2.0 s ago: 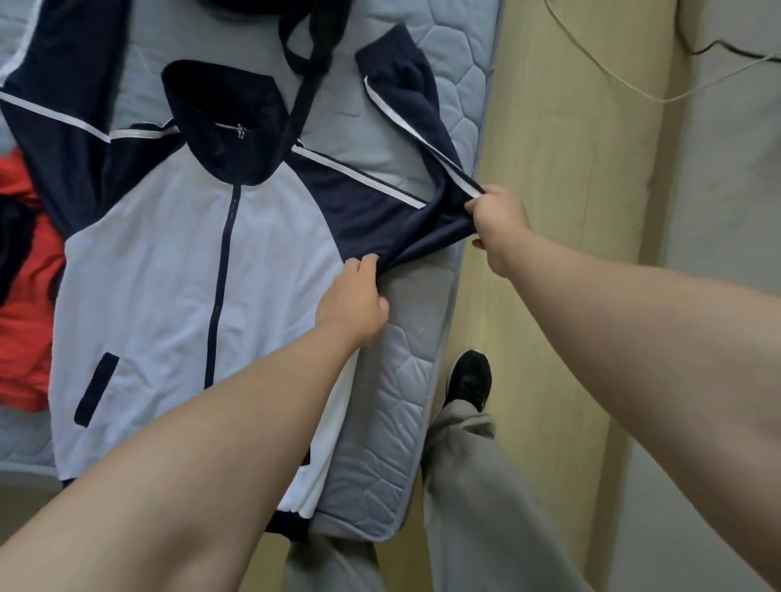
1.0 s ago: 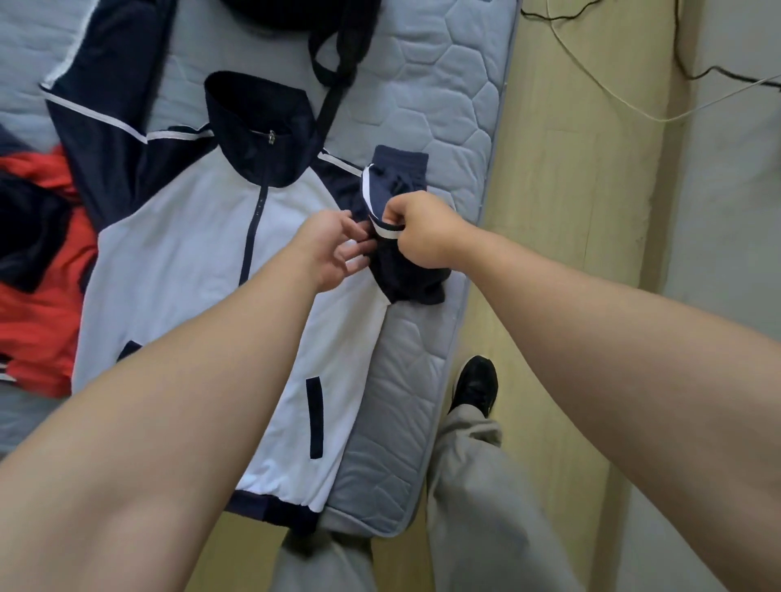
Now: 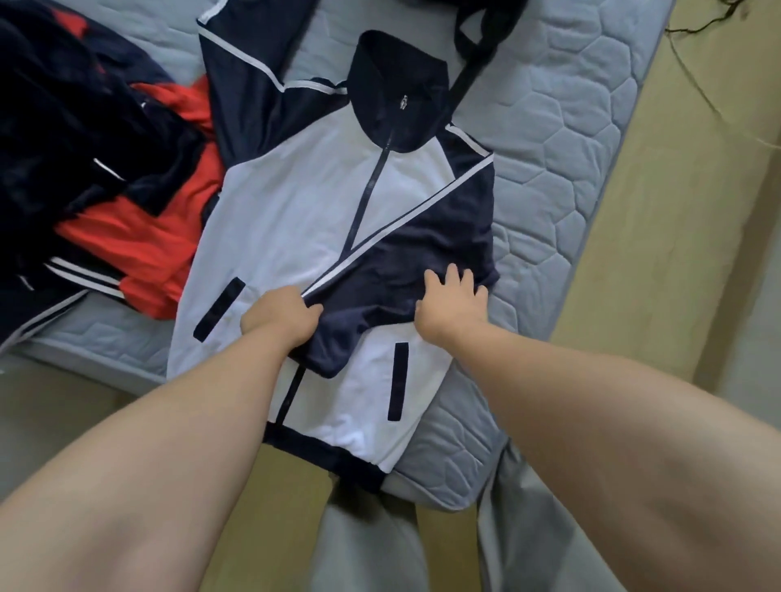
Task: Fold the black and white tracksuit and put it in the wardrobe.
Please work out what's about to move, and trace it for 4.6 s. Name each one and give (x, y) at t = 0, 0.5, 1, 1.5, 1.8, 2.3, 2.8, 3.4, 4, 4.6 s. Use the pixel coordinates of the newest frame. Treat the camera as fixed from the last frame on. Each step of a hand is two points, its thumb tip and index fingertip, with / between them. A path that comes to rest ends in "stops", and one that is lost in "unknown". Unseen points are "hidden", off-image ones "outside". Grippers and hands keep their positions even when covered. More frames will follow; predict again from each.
navy and white tracksuit jacket: (342, 262) (329, 278) (325, 288) (327, 290) (329, 289) (324, 287) (319, 291) (333, 276) (346, 255) (341, 260)
left hand: (316, 305)/(301, 309) (323, 379)/(304, 377) (321, 417)/(316, 413) (297, 405)/(286, 403) (274, 428)/(274, 416) (256, 396)/(254, 396) (225, 378)/(231, 370) (298, 317)/(293, 285) (414, 250)/(402, 221) (429, 242)/(410, 199)
right hand: (426, 304)/(434, 272) (414, 335)/(411, 312) (415, 341)/(412, 309) (412, 353)/(417, 310) (406, 355)/(415, 312) (401, 341)/(414, 295) (373, 281)/(367, 261) (427, 292)/(442, 258) (454, 188)/(460, 188) (441, 126)/(455, 119)

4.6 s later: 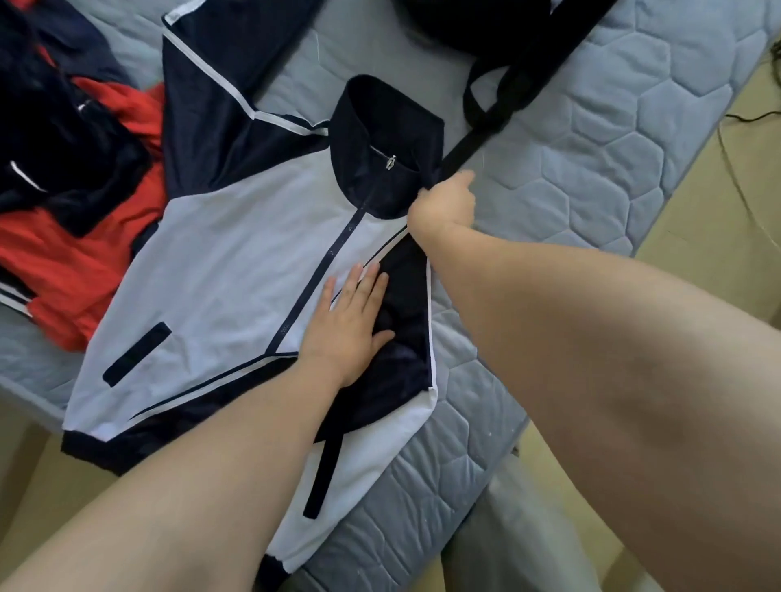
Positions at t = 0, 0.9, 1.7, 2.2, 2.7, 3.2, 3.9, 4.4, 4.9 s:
navy and white tracksuit jacket: (281, 330) (278, 339) (258, 336) (262, 330) (256, 329) (263, 328) (278, 329) (274, 326) (276, 322)
left hand: (389, 324)/(376, 270) (181, 436)/(139, 442) (226, 260)/(214, 213) (235, 242)/(224, 210) (199, 231)/(202, 236) (188, 195)/(205, 224) (208, 233)/(215, 237) (182, 209)/(189, 220) (167, 199)/(172, 212)
right hand: (428, 195)/(447, 188) (315, 334)/(348, 326) (201, 137)/(222, 111) (147, 112)/(164, 115) (175, 209)/(191, 210) (234, 292)/(264, 326) (294, 312)/(303, 296) (261, 391)/(291, 429) (259, 350)/(272, 343)

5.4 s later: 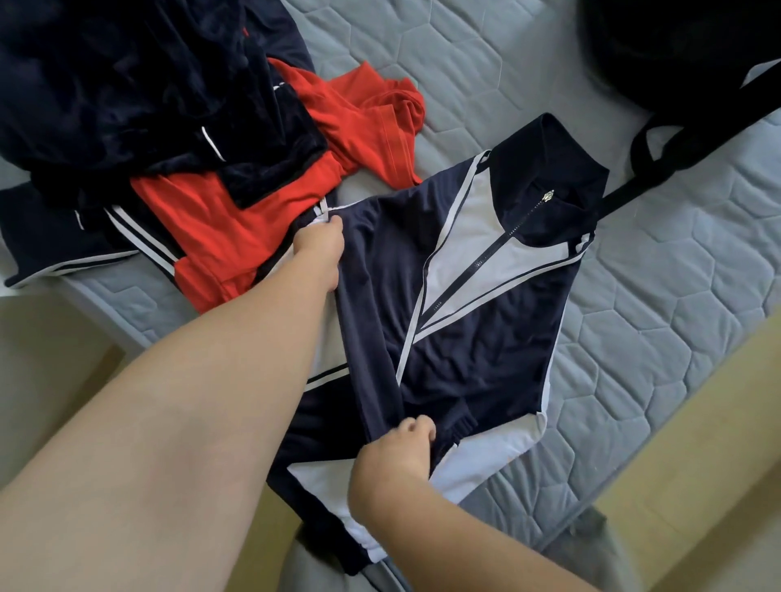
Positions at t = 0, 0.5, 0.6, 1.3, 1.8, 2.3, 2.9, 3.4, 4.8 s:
navy and white tracksuit jacket: (409, 336) (400, 341) (400, 341) (395, 340) (391, 340) (387, 346) (381, 370) (388, 383) (387, 365)
left hand: (339, 217)/(344, 223) (335, 254)/(322, 248) (348, 256)/(337, 237) (392, 340)/(376, 287) (347, 473)/(325, 461) (321, 489)/(314, 482) (291, 490)/(289, 477) (299, 486)/(289, 485) (241, 446)/(257, 414)
right hand: (377, 479)/(390, 466) (418, 320)/(422, 301) (422, 288)/(429, 253) (424, 240)/(452, 196) (409, 437)/(417, 430) (357, 516)/(371, 517) (328, 488)/(337, 482) (361, 529)/(371, 517) (321, 535)/(324, 490)

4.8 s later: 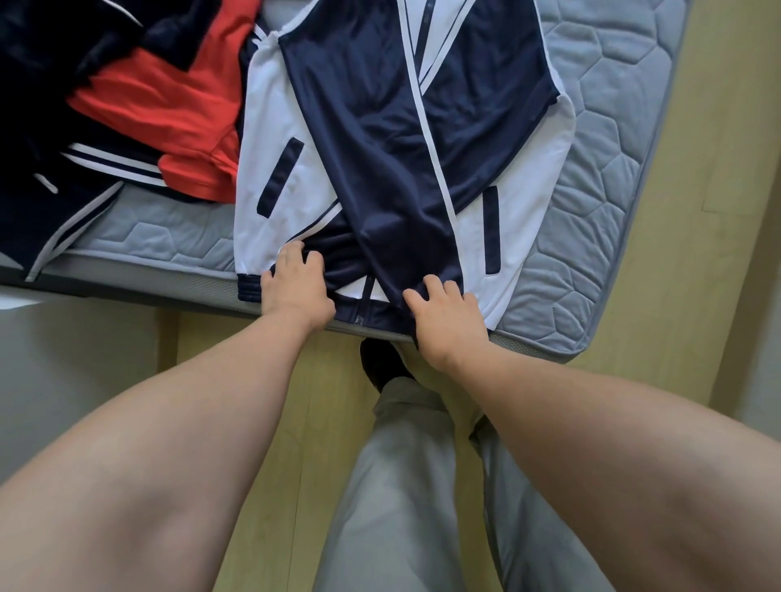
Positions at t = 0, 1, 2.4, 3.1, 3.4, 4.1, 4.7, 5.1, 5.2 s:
navy and white tracksuit jacket: (403, 128) (440, 122) (430, 51) (391, 141) (400, 160) (393, 172) stops
left hand: (319, 298)/(316, 267) outside outside (318, 69)/(339, 49) (302, 203)/(314, 182) (303, 258)/(343, 217) (287, 256)/(316, 218) (316, 250)/(326, 214) (352, 240)/(362, 211)
right hand: (433, 325)/(413, 291) outside outside (467, 114)/(462, 89) (428, 221)/(421, 205) (439, 279)/(428, 264) (461, 280)/(453, 254) (477, 248)/(483, 227) (510, 222)/(522, 204)

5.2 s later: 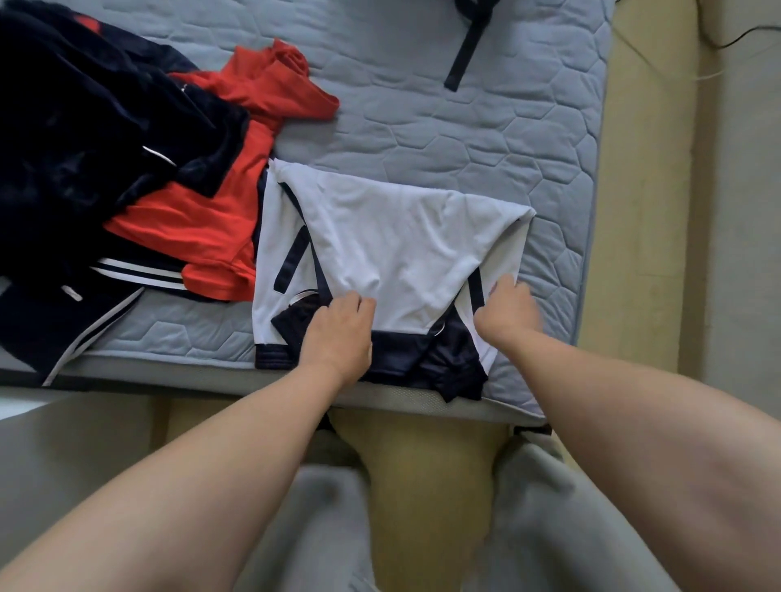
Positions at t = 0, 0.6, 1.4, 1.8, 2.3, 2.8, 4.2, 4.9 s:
navy and white tracksuit jacket: (390, 275) (397, 256) (399, 258) (487, 252) (499, 268) (462, 279) (472, 272) (474, 270)
left hand: (361, 336)/(367, 309) (502, 331)/(438, 295) (464, 347)/(439, 302) (566, 328)/(538, 277) (503, 341)/(518, 319) (424, 346)/(431, 332) (433, 187)/(417, 172) (408, 199)/(398, 200)
right hand: (488, 312)/(496, 295) (505, 208)/(504, 217) (519, 207)/(522, 221) (614, 157)/(614, 166) (466, 164)/(454, 159) (407, 181)/(412, 193) (514, 191)/(493, 189) (504, 185)/(517, 195)

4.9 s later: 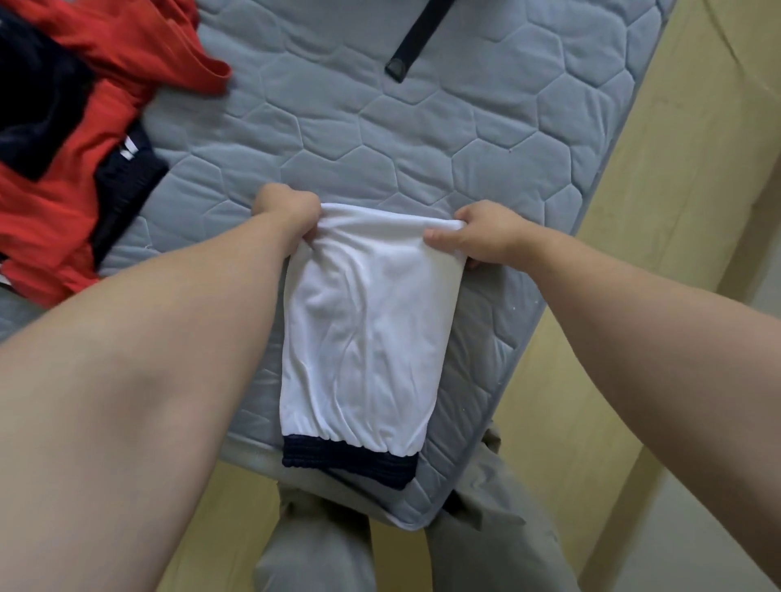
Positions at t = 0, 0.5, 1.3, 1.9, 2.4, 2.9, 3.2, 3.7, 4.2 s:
navy and white tracksuit jacket: (366, 336) (367, 332) (360, 330) (349, 344) (333, 393) (362, 428) (370, 425) (363, 422) (366, 428)
left hand: (305, 223)/(303, 217) (297, 212)/(298, 208) (434, 349)/(336, 323) (431, 356)/(423, 382) (246, 313)/(291, 330) (328, 450)/(334, 448) (341, 456)/(325, 443) (317, 435)/(325, 348) (317, 426)/(324, 382)
right hand: (422, 237)/(449, 248) (428, 243)/(458, 232) (357, 270)/(381, 252) (352, 291)/(367, 263) (366, 421)/(339, 363) (383, 510)/(378, 442) (423, 455)/(460, 429) (409, 431)/(442, 346) (426, 423)/(400, 359)

